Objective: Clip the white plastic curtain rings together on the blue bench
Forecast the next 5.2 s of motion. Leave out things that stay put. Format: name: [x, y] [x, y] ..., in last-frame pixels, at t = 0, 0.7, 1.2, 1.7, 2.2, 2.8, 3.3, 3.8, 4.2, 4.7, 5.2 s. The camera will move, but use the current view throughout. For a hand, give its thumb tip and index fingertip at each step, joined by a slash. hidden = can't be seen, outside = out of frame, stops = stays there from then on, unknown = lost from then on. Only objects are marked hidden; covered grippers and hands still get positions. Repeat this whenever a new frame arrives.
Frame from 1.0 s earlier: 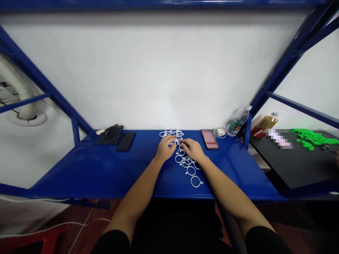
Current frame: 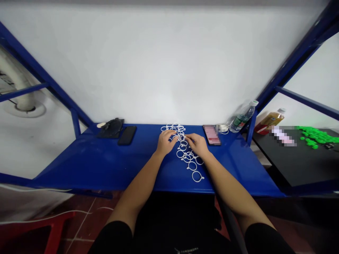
white plastic curtain ring: hidden [167, 139] [174, 140] [181, 141] [183, 139] hidden hidden hidden hidden hidden hidden
white plastic curtain ring: hidden hidden hidden hidden hidden [171, 136] [180, 140] [182, 140] [182, 142] hidden hidden
left hand: [179, 138]/[179, 135] [170, 139]/[167, 135] [174, 136]/[176, 136] [182, 139]/[182, 141] [178, 139]/[179, 138] [173, 137]/[173, 138] [182, 143]/[183, 138] [182, 138]/[182, 138] [181, 141]/[181, 141] [179, 139]/[180, 140] [177, 141]/[177, 143]
right hand: [185, 139]/[182, 137] [182, 148]/[181, 150] [183, 141]/[179, 139] [183, 140]/[182, 140] [184, 140]/[183, 139] [184, 147]/[180, 147] [185, 140]/[183, 139] [183, 141]/[181, 140] [184, 141]/[181, 140] [188, 142]/[184, 142] [187, 141]/[185, 141]

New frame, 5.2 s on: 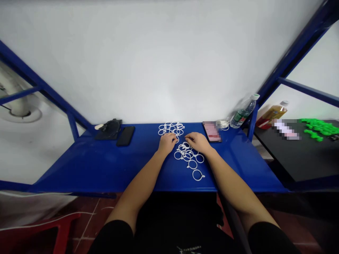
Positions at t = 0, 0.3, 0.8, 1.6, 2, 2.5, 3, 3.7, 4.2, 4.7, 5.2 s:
white plastic curtain ring: [176, 140] [179, 139] [181, 139] [186, 135] hidden hidden hidden hidden hidden hidden hidden
white plastic curtain ring: hidden hidden hidden hidden hidden [176, 133] [181, 137] [181, 140] hidden hidden hidden
white plastic curtain ring: hidden hidden hidden hidden hidden hidden [180, 127] [180, 127] [179, 126] [181, 130] [181, 139]
left hand: [177, 139]/[177, 140] [177, 136]/[178, 136] [180, 137]/[182, 137] [176, 135]/[178, 133] [177, 138]/[179, 134] [178, 136]/[177, 137] [181, 137]/[181, 135] [180, 138]/[179, 141] [180, 143]/[179, 144] [177, 137]/[178, 132] [180, 138]/[181, 138]
right hand: [186, 139]/[184, 139] [183, 138]/[180, 136] [182, 138]/[181, 137] [188, 135]/[187, 135] [186, 140]/[182, 140] [182, 140]/[180, 136] [183, 139]/[180, 137] [184, 138]/[179, 136] [184, 129]/[179, 125] [183, 132]/[182, 133] [183, 139]/[181, 140]

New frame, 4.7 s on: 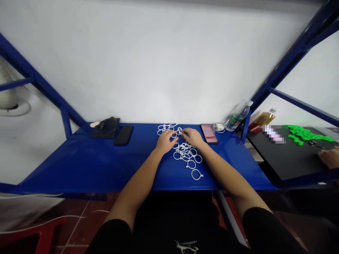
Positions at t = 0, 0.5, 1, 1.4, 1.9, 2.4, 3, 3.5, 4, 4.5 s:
white plastic curtain ring: [180, 131] [180, 139] [180, 141] hidden hidden hidden hidden hidden hidden hidden
white plastic curtain ring: hidden [180, 132] [180, 132] [180, 132] [179, 132] [178, 133] [178, 132] [177, 141] [177, 141] hidden
left hand: [177, 137]/[177, 132] [180, 139]/[181, 138] [179, 138]/[180, 139] [175, 138]/[176, 133] [174, 139]/[174, 134] [178, 137]/[179, 136] [173, 135]/[174, 136] [170, 138]/[170, 139] [174, 137]/[173, 133] [174, 137]/[177, 136]
right hand: [182, 133]/[181, 133] [182, 140]/[180, 141] [181, 138]/[180, 139] [186, 137]/[189, 138] [183, 134]/[184, 133] [182, 134]/[182, 136] [183, 136]/[184, 138] [183, 136]/[184, 139] [182, 135]/[182, 138] [181, 136]/[179, 131]

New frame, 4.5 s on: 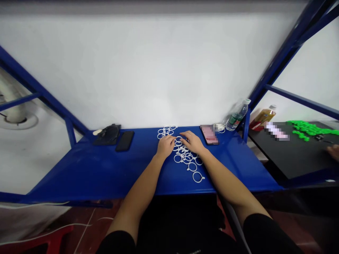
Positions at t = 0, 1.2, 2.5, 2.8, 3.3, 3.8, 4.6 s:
white plastic curtain ring: hidden [164, 136] [179, 140] [182, 136] hidden hidden hidden
white plastic curtain ring: hidden hidden hidden hidden [167, 136] [179, 139] [182, 137]
left hand: [174, 140]/[177, 139] [166, 137]/[167, 134] [179, 140]/[179, 140] [169, 138]/[169, 135] [169, 137]/[169, 137] [179, 140]/[178, 138] [170, 138]/[170, 131]
right hand: [181, 140]/[179, 134] [185, 137]/[184, 139] [180, 141]/[178, 141] [186, 137]/[182, 136] [184, 139]/[180, 138] [181, 141]/[179, 140] [187, 135]/[183, 134]

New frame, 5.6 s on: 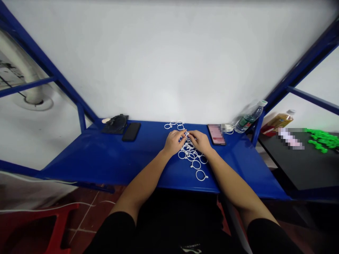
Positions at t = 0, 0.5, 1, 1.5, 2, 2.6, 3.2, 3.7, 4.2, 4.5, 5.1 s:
white plastic curtain ring: [181, 127] [181, 127] [181, 127] [182, 128] [189, 133] [192, 133] [192, 135] hidden hidden hidden hidden
white plastic curtain ring: hidden hidden hidden hidden hidden hidden hidden [175, 132] [186, 129] [188, 132] [187, 134]
left hand: [186, 137]/[188, 131] [186, 137]/[186, 138] [177, 133]/[179, 131] [183, 130]/[185, 129] [189, 132]/[188, 133] [190, 133]/[192, 133] [181, 129]/[179, 125] [175, 134]/[174, 135] [183, 132]/[184, 132] [186, 136]/[187, 134] [180, 127]/[182, 126]

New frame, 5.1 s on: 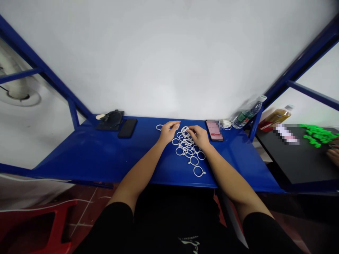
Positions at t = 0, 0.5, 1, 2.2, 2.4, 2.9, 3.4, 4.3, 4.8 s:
white plastic curtain ring: [177, 125] [180, 127] [179, 126] [183, 128] [184, 129] [185, 132] [188, 130] hidden hidden
white plastic curtain ring: [159, 128] [159, 128] [159, 128] [159, 128] [159, 128] [159, 128] [167, 128] [183, 129] [186, 134]
left hand: [178, 124]/[180, 122] [184, 131]/[185, 131] [184, 131]/[184, 132] [185, 130]/[183, 128] [186, 131]/[184, 129] [185, 131]/[186, 131] [165, 124]/[164, 125] [179, 130]/[183, 127] [183, 132]/[185, 130]

